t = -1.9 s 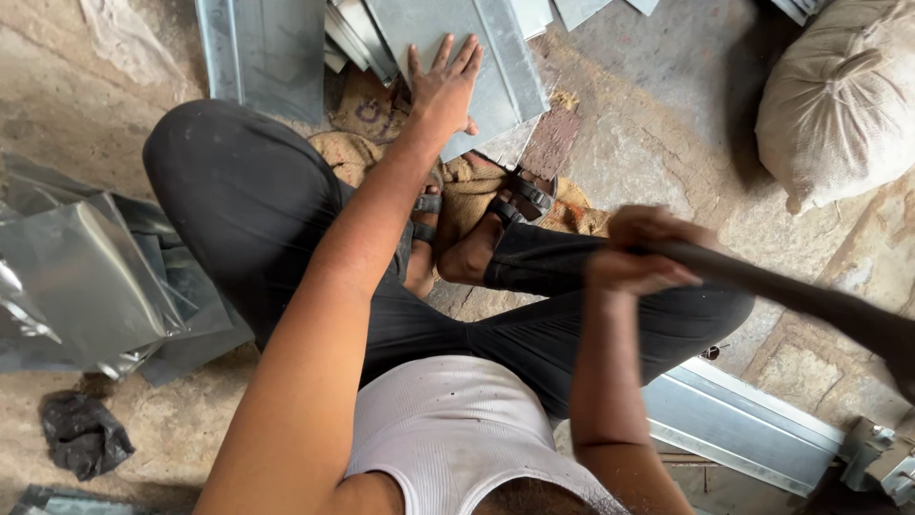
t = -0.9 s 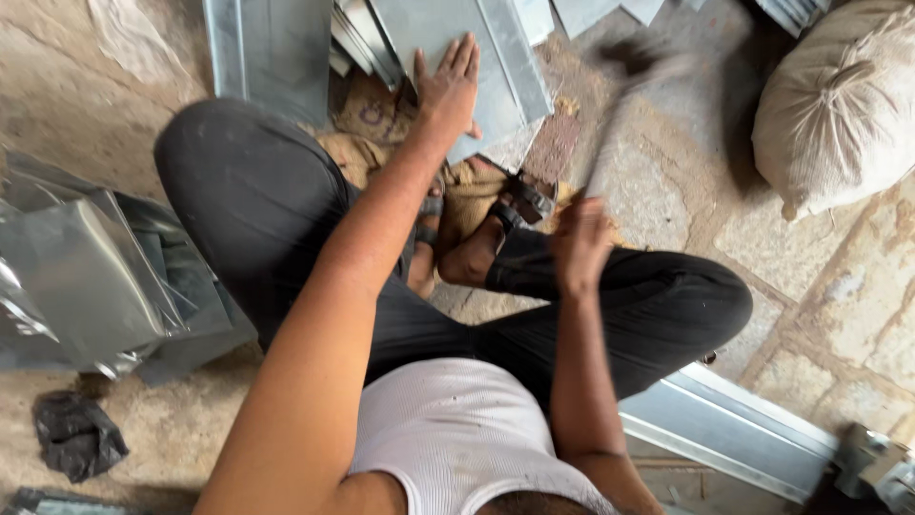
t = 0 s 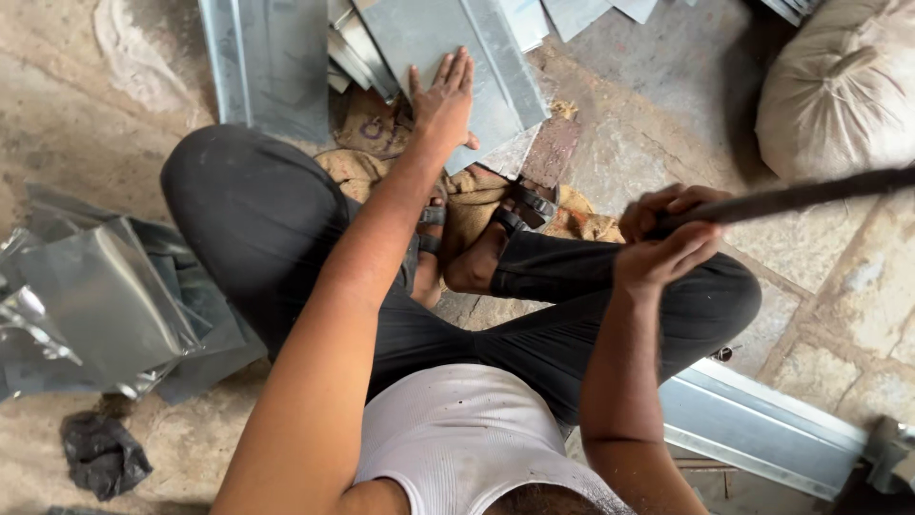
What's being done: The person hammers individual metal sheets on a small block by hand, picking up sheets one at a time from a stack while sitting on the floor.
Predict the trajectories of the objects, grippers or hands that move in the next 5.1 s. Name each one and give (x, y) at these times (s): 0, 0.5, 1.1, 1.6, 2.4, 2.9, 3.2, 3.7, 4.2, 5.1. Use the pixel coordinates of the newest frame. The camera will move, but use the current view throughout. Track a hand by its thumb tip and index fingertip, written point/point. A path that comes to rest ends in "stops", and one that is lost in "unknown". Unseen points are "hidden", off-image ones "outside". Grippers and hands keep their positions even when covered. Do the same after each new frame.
hammer: (808, 193) (633, 99) (567, 148) (537, 171) (537, 145) (551, 175) (557, 175) (558, 182) (552, 178) (782, 290)
ridged galvanized metal sheet: (455, 72) (453, 70) (453, 74) (454, 66) (451, 60) (439, 60) (434, 79) (442, 112) (436, 145) (442, 122)
left hand: (474, 153)/(467, 53) (475, 153)/(469, 52) (475, 146)/(469, 47) (474, 147)/(469, 48) (470, 161)/(463, 51) (432, 139)/(453, 86) (422, 177)/(453, 142) (424, 90)/(363, 35) (420, 120)/(380, 49) (449, 129)/(416, 42)
right hand: (697, 231)/(665, 208) (615, 190)/(588, 207) (568, 200)/(553, 220) (543, 218)/(531, 236) (548, 199)/(528, 211) (544, 202)/(531, 217) (544, 205)/(533, 219) (541, 208)/(529, 219) (538, 206)/(526, 216) (647, 240)/(644, 210)

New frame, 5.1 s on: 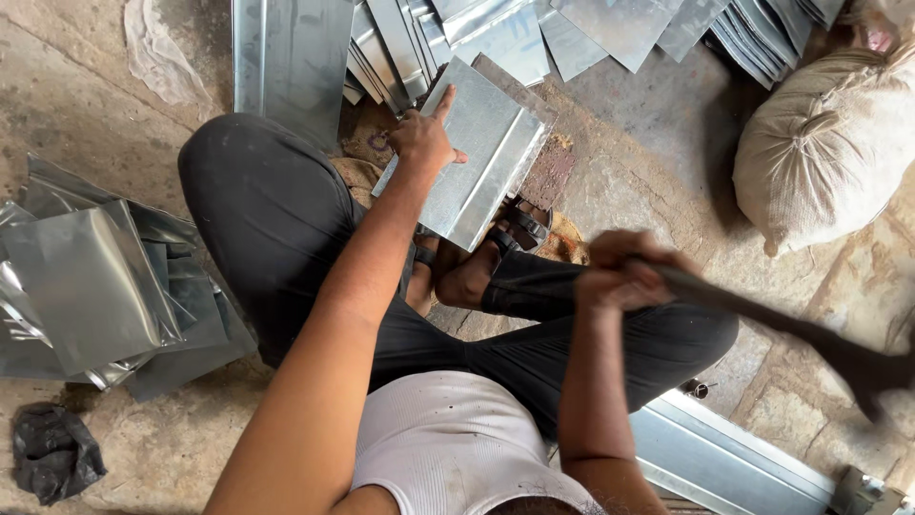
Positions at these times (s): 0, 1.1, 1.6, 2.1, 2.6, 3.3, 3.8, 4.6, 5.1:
hammer: (779, 322) (762, 165) (545, 154) (699, 182) (778, 172) (752, 171) (624, 124) (691, 150) (548, 147)
ridged galvanized metal sheet: (460, 153) (466, 160) (468, 158) (475, 162) (485, 160) (480, 161) (474, 160) (484, 161) (473, 159)
right hand: (655, 270)/(653, 243) (685, 253)/(650, 245) (556, 213)/(546, 225) (629, 216)/(619, 226) (675, 224)/(651, 223) (660, 225)/(643, 209) (594, 208)/(576, 219) (622, 223)/(607, 227) (557, 196)/(544, 216)

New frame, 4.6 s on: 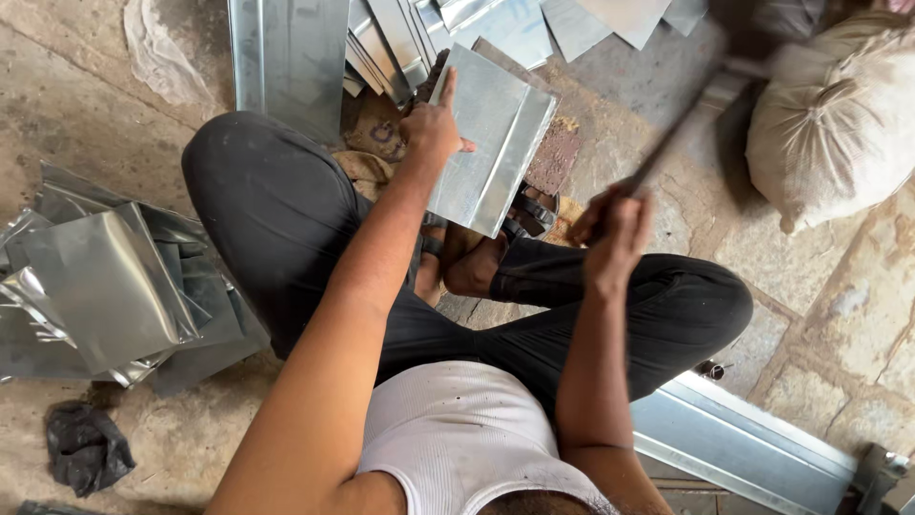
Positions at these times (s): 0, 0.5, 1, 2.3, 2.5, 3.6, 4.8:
hammer: (693, 117) (547, 123) (562, 142) (556, 128) (573, 149) (551, 132) (527, 129)
ridged galvanized metal sheet: (483, 140) (472, 139) (477, 153) (477, 141) (456, 113) (448, 107) (442, 66)
left hand: (471, 152)/(439, 66) (471, 148)/(439, 59) (473, 139)/(436, 43) (470, 145)/(430, 66) (458, 109)/(411, 44) (446, 106)/(425, 36) (440, 71)/(407, 14)
right hand: (624, 196)/(608, 201) (558, 172)/(545, 194) (559, 186)/(539, 211) (561, 167)/(547, 192) (567, 183)/(549, 206) (546, 179)/(536, 203) (536, 176)/(525, 197)

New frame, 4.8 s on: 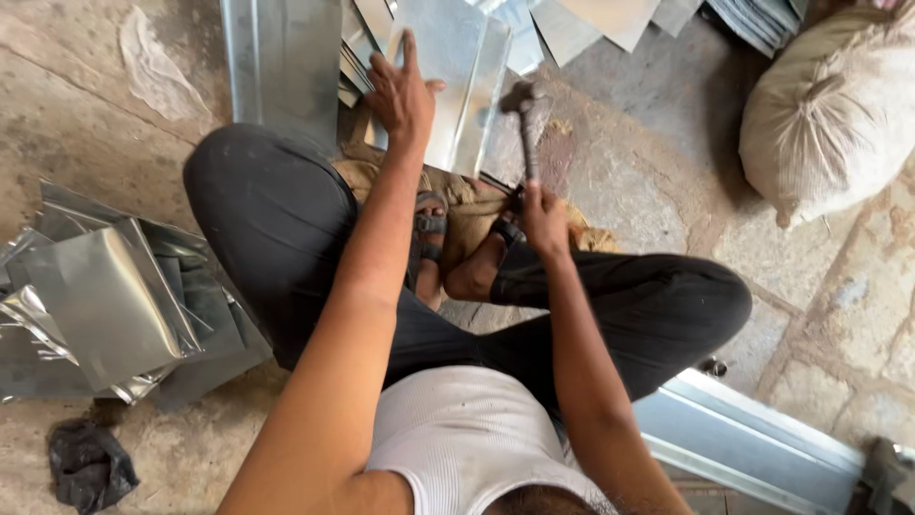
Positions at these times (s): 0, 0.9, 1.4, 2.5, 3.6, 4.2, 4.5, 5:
hammer: (528, 140) (512, 168) (538, 178) (570, 212) (570, 192) (748, 269) (520, 160) (514, 158)
ridged galvanized metal sheet: (443, 83) (436, 85) (435, 82) (481, 146) (468, 78) (475, 73) (469, 77) (470, 65)
left hand: (441, 88)/(407, 35) (416, 86)/(389, 46) (410, 81)/(375, 38) (438, 179)/(455, 158) (451, 86)/(434, 49) (463, 79)/(431, 42) stops
right hand: (537, 185)/(528, 207) (520, 208)/(513, 218) (526, 225)/(518, 230) (578, 236)/(537, 241) (548, 217)/(532, 234) (630, 259)/(607, 237) (526, 208)/(522, 228) (525, 206)/(512, 227)

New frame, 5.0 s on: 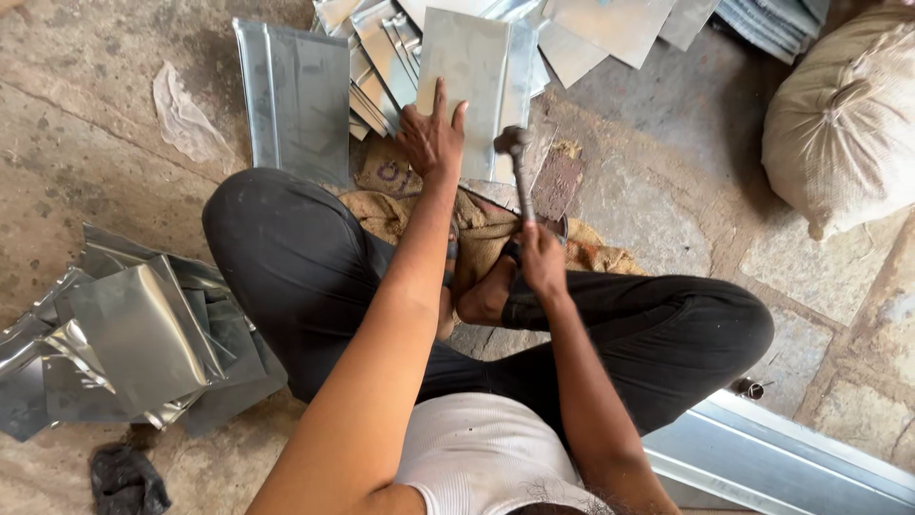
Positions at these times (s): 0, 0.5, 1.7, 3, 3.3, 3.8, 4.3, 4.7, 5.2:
hammer: (520, 180) (528, 200) (521, 209) (561, 149) (637, 202) (641, 148) (554, 157) (559, 171) (563, 197)
ridged galvanized metal sheet: (475, 94) (478, 102) (483, 117) (487, 191) (482, 191) (489, 194) (484, 171) (488, 153) (527, 48)
left hand: (463, 106)/(436, 79) (461, 109)/(435, 83) (452, 115)/(433, 88) (451, 211)/(447, 164) (454, 217)/(448, 165) (455, 223)/(447, 168) (445, 186)/(425, 137) (394, 137)/(395, 140) (506, 66)/(507, 46)
right hand: (534, 225)/(523, 247) (532, 240)/(525, 256) (532, 248)/(524, 268) (563, 212)/(549, 229) (595, 237)/(575, 218) (597, 203)/(581, 215) (552, 192)/(549, 211) (543, 205)/(546, 222) (545, 230)/(555, 241)

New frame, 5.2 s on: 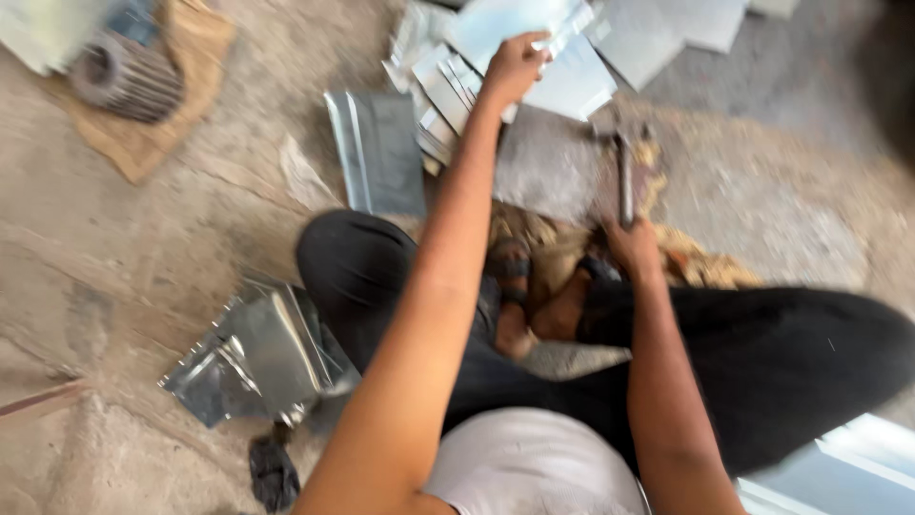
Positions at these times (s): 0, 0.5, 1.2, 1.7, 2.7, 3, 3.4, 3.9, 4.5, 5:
hammer: (625, 176) (632, 175) (618, 170) (603, 160) (631, 172) (645, 140) (625, 145) (672, 167) (588, 179) (804, 295)
ridged galvanized metal sheet: (377, 153) (380, 138) (373, 140) (414, 146) (519, 163) (513, 144) (507, 107) (506, 94) (496, 101) (492, 107)
left hand: (541, 55)/(541, 36) (446, 122)/(405, 84) (410, 138)/(388, 115) (451, 105)/(456, 85) (540, 238)/(550, 198) (507, 198)/(501, 165) (479, 136)/(457, 128) (499, 90)/(459, 75) (498, 81)/(466, 76) (500, 84)/(471, 81)
right hand: (607, 213)/(623, 225) (613, 219)/(617, 237) (603, 219)/(611, 235) (613, 188)/(598, 210) (611, 189)/(607, 204) (607, 194)/(623, 196) (601, 189)/(621, 186) (611, 225)/(624, 219) (596, 221)/(589, 244) (654, 247)/(630, 241)

